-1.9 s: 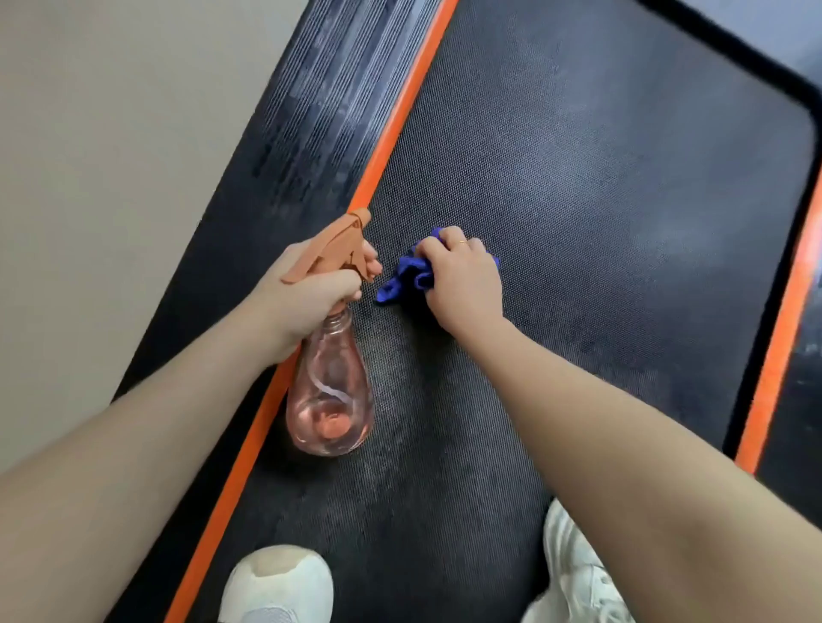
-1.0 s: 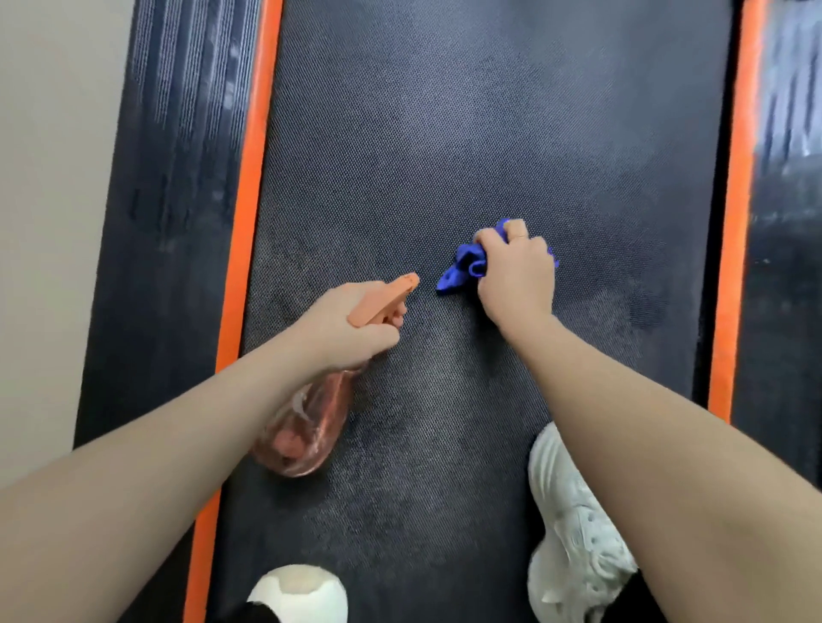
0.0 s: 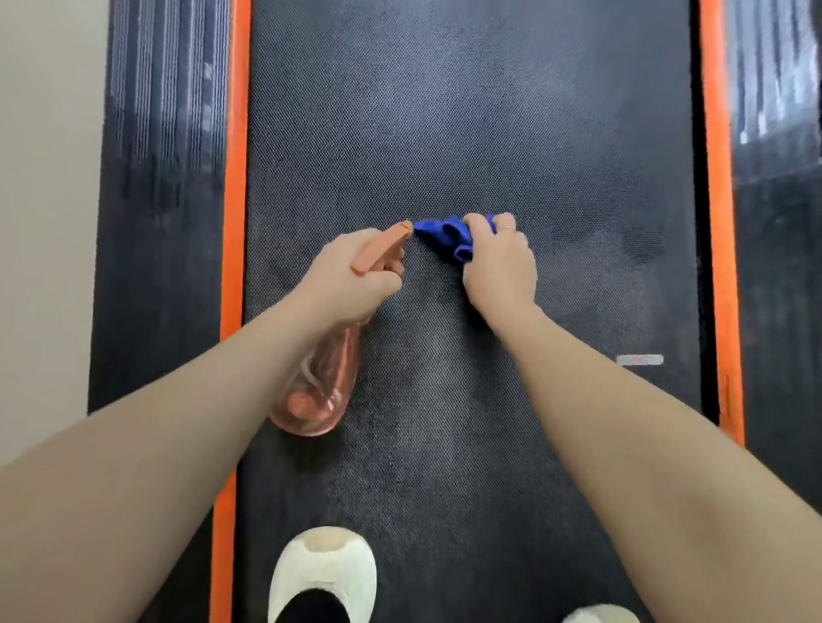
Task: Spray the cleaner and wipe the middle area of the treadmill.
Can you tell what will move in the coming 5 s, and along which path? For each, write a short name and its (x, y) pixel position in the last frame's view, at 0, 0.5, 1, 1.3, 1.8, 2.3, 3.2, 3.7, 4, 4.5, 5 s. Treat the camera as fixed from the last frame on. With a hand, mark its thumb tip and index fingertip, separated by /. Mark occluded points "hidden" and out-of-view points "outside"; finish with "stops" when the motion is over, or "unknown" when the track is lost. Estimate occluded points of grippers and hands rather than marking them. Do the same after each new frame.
pink spray bottle: (334, 347) (360, 361) (406, 399) (490, 417) (480, 376) (453, 368) (407, 389) (380, 397) (363, 400) (300, 392) (263, 408)
blue cleaning cloth: (456, 238) (473, 225) (581, 244) (666, 285) (622, 308) (590, 304) (509, 301) (472, 287) (454, 286) (379, 260) (338, 264)
left hand: (393, 278)/(405, 264) (424, 296)/(424, 287) (459, 327)/(452, 322) (562, 355)/(537, 350) (537, 294)/(517, 292) (496, 281)/(484, 278) (422, 305)/(418, 306) (380, 313)/(382, 310) (358, 320)/(361, 313) (279, 321)/(292, 289) (226, 349)/(212, 298)
right hand: (474, 253)/(468, 223) (495, 233)/(490, 213) (590, 251)/(590, 221) (678, 288)/(684, 257) (565, 296)/(562, 265) (541, 311)/(533, 269) (451, 338)/(431, 307) (446, 305)/(424, 271) (384, 313)/(378, 270) (333, 300)/(298, 273) (292, 288)/(273, 292)

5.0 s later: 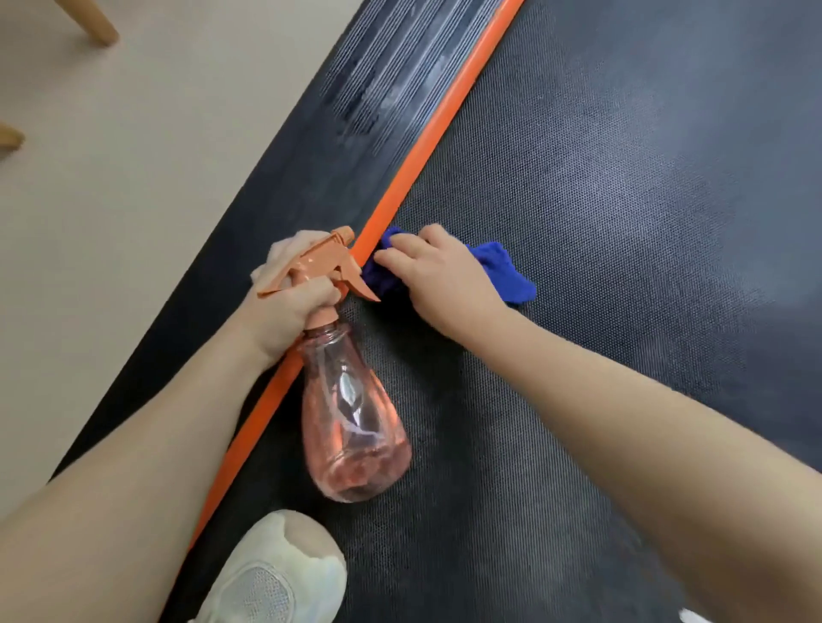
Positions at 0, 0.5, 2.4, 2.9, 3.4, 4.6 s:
pink spray bottle: (340, 370) (278, 340) hidden (334, 396) (380, 422) (425, 296)
blue cleaning cloth: (473, 267) (383, 140) (428, 255) (438, 317) (516, 367) (544, 398)
left hand: (340, 292)/(354, 235) (254, 266)/(283, 232) unknown
right hand: (418, 267)/(393, 260) (395, 144)/(376, 102) (422, 279)/(426, 235) (431, 344)/(438, 292) (509, 394)/(513, 335) (533, 414)/(539, 369)

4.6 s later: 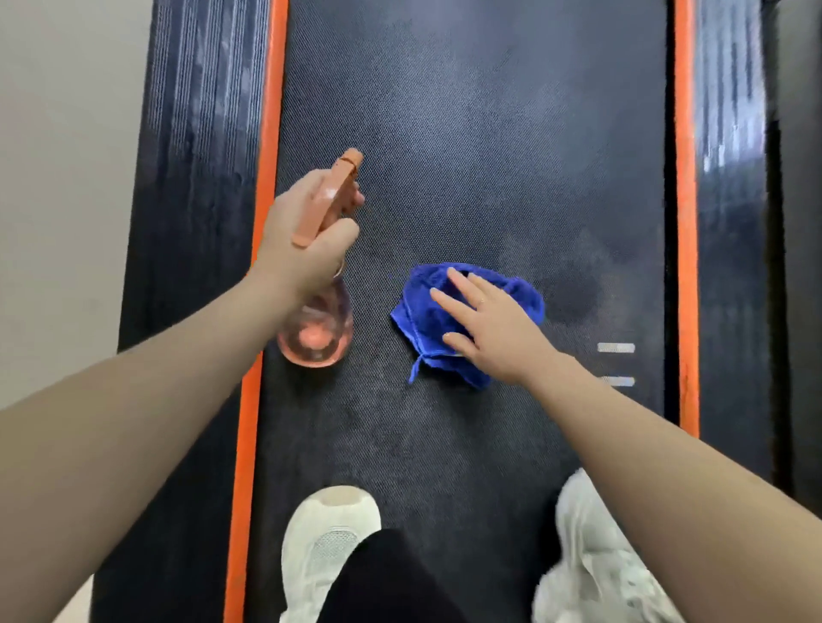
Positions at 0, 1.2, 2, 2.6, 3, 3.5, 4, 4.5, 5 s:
pink spray bottle: (324, 293) (274, 317) (376, 345) (405, 342) (522, 361) (575, 382) (552, 379) (565, 354) (555, 349)
blue cleaning cloth: (450, 321) (376, 259) (484, 306) (531, 264) (685, 300) (679, 315) (629, 272) (628, 240) (593, 257)
left hand: (343, 226)/(362, 196) (263, 258)/(275, 228) (427, 280)/(436, 270) (457, 290)/(462, 285) (599, 314)/(581, 309) (633, 328)/(621, 327) (595, 309)/(569, 310) (612, 287)/(593, 289) (588, 276)/(570, 278)
right hand: (445, 335)/(439, 303) (323, 283)/(307, 284) (496, 309)/(485, 280) (552, 253)/(542, 227) (709, 275)/(694, 252) (700, 309)/(693, 281) (629, 274)/(627, 247) (640, 252)/(626, 223) (581, 275)/(578, 245)

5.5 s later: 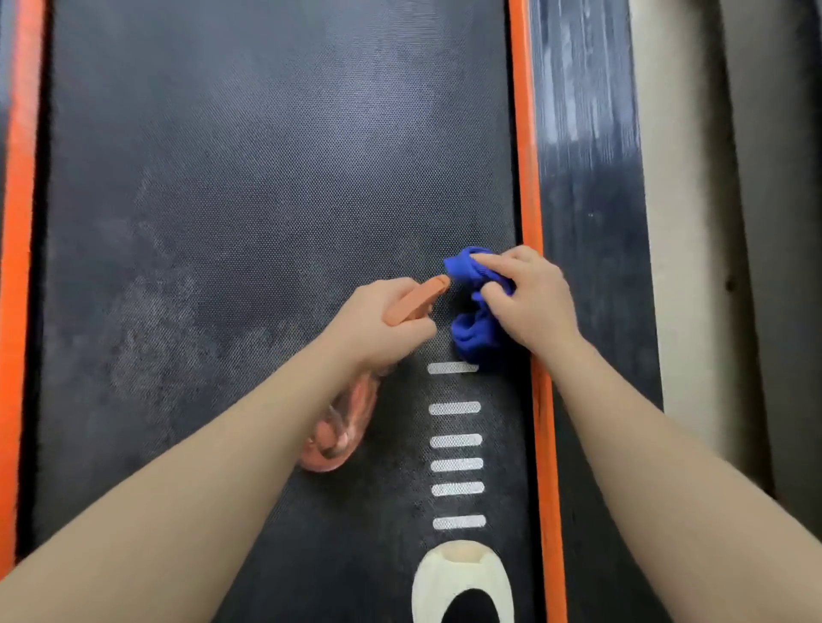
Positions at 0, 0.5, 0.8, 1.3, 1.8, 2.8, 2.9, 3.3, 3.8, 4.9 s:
pink spray bottle: (358, 385) (510, 340) (471, 382) (471, 316) (481, 302) (321, 456) (280, 476) (205, 482) (150, 481) (63, 510)
blue cleaning cloth: (478, 302) (643, 350) (600, 342) (545, 191) (584, 228) (469, 297) (442, 313) (404, 313) (361, 334) (242, 350)
left hand: (431, 321)/(423, 319) (600, 266)/(574, 279) (566, 326)/(539, 332) (541, 243)/(519, 252) (546, 226)/(524, 232) (378, 391)/(390, 377) (342, 402)/(350, 387) (259, 407)/(278, 394) (205, 407)/(228, 395) (100, 404)/(82, 429)
right hand: (488, 280)/(472, 255) (688, 330)/(668, 301) (626, 346)/(612, 299) (540, 211)/(528, 198) (590, 245)/(575, 230) (472, 310)/(467, 285) (436, 326)/(436, 300) (410, 324)/(401, 291) (359, 304)/(356, 270) (209, 317)/(214, 291)

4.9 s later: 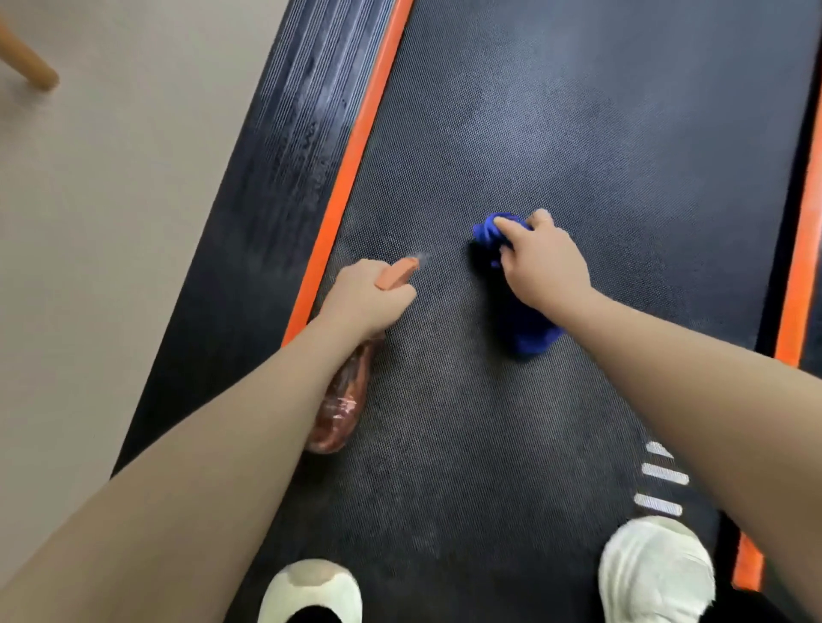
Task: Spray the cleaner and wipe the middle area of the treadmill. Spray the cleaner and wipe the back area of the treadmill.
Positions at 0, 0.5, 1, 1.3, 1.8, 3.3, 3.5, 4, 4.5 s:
pink spray bottle: (353, 366) (310, 326) (305, 309) (301, 313) (301, 329) (342, 362) (343, 355) (349, 352) (325, 333)
blue cleaning cloth: (511, 283) (449, 242) (428, 228) (421, 239) (415, 288) (486, 280) (459, 328) (523, 303) (462, 290)
left hand: (404, 286)/(393, 301) (331, 253)/(349, 252) (311, 245)/(326, 211) (300, 251)/(317, 223) (306, 268)/(326, 226) (388, 287)/(401, 284) (385, 274)/(397, 273) (397, 279)/(408, 279) (342, 272)/(370, 239)
right hand: (503, 244)/(502, 223) (398, 239)/(393, 202) (359, 224)/(344, 206) (357, 241)/(340, 222) (365, 326)/(340, 304) (499, 244)/(486, 223) (456, 302)/(432, 281) (538, 268)/(526, 246) (474, 258)/(476, 230)

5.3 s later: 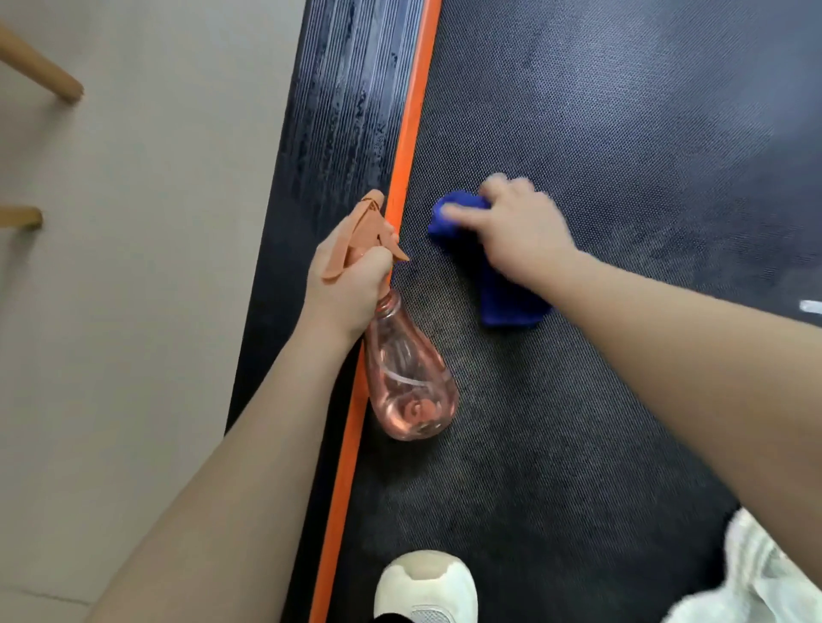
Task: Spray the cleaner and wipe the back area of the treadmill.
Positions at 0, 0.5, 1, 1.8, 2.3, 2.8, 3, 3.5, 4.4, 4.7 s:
pink spray bottle: (393, 328) (461, 349) (471, 338) (569, 335) (578, 348) (587, 426) (619, 430) (683, 434) (625, 313) (639, 318)
blue cleaning cloth: (495, 267) (561, 265) (608, 293) (656, 263) (663, 280) (771, 334) outside outside (661, 292) (620, 256)
left hand: (382, 260)/(391, 222) (509, 276)/(517, 258) (532, 262)/(539, 251) (644, 231)/(636, 250) (657, 266)/(631, 254) (643, 346)/(641, 347) (697, 343)/(671, 343) (765, 357)/(739, 359) (674, 221)/(687, 197) (669, 236)/(712, 197)
right hand: (470, 219)/(448, 200) (584, 225)/(569, 189) (640, 245)/(630, 209) (706, 233)/(680, 201) (696, 261)/(680, 230) (811, 314)/(801, 279) outside outside (591, 287)/(574, 242) (630, 229)/(612, 192)

